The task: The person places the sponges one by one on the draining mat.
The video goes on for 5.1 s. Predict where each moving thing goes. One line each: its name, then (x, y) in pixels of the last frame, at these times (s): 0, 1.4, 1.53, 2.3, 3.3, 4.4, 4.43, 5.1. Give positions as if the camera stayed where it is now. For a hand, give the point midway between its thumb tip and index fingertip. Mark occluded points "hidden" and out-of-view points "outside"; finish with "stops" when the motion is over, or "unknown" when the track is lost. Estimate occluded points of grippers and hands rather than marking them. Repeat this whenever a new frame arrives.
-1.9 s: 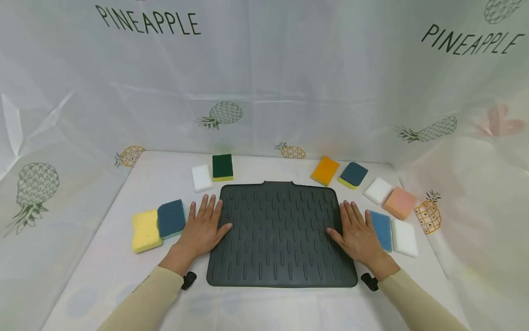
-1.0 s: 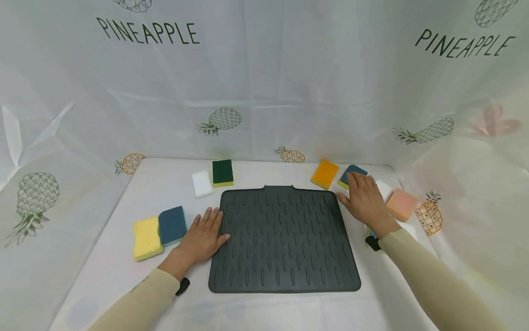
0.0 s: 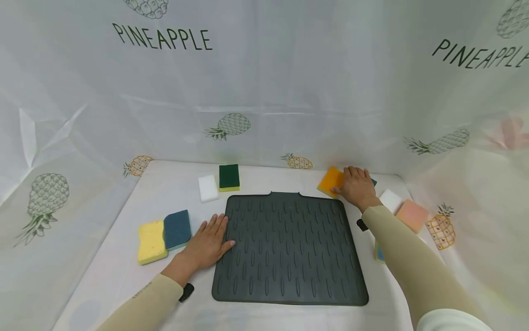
orange sponge: (331, 182) (329, 178) (325, 180) (297, 189) (253, 212) (243, 214) stops
right hand: (343, 181) (337, 181) (334, 181) (303, 190) (256, 212) (245, 214) stops

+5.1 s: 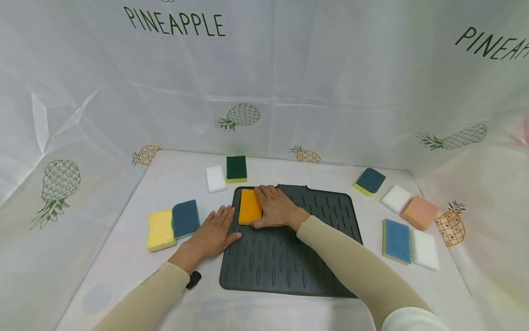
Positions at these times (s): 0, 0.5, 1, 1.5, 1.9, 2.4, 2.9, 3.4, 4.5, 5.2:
dark blue and yellow sponge: (369, 181) (369, 181) (369, 181) (369, 181) (369, 181) (368, 181) (369, 181) (370, 181) (315, 187) (281, 205)
right hand: (253, 206) (252, 206) (273, 191) (328, 177) (362, 175) (378, 181) (382, 181) (380, 186) (323, 188) (285, 206)

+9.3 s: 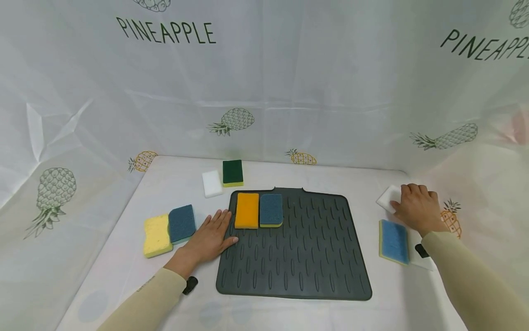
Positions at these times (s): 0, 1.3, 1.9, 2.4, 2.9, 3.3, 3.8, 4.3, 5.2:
white sponge: (389, 199) (387, 192) (347, 188) (313, 198) (296, 208) (295, 211) stops
right hand: (405, 198) (399, 200) (357, 191) (320, 199) (301, 208) (298, 211) (296, 211) (296, 211) (306, 199)

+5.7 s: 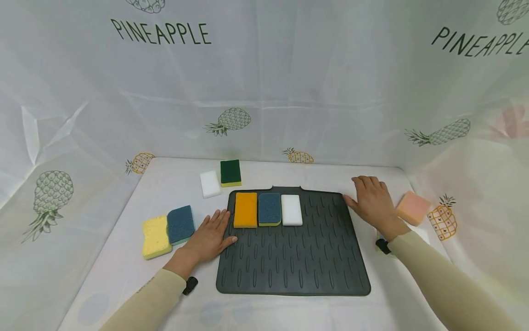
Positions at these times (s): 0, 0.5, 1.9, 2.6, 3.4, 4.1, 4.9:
pink sponge: (412, 209) (407, 206) (408, 204) (381, 187) (328, 198) (317, 207) (314, 208)
right hand: (353, 188) (417, 204) (419, 210) (391, 192) (333, 200) (321, 207) (318, 208)

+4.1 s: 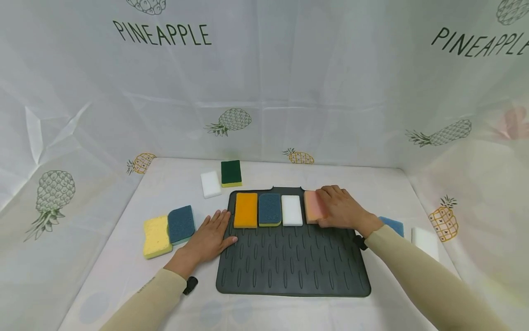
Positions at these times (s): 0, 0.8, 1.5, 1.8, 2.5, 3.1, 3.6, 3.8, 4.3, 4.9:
light blue and yellow sponge: (393, 227) (393, 227) (393, 227) (393, 227) (393, 227) (398, 237) (401, 238) (401, 239) (401, 231) (364, 208)
right hand: (321, 207) (318, 208) (317, 209) (317, 207) (369, 204) (407, 239) (409, 242) (409, 245) (404, 236) (364, 213)

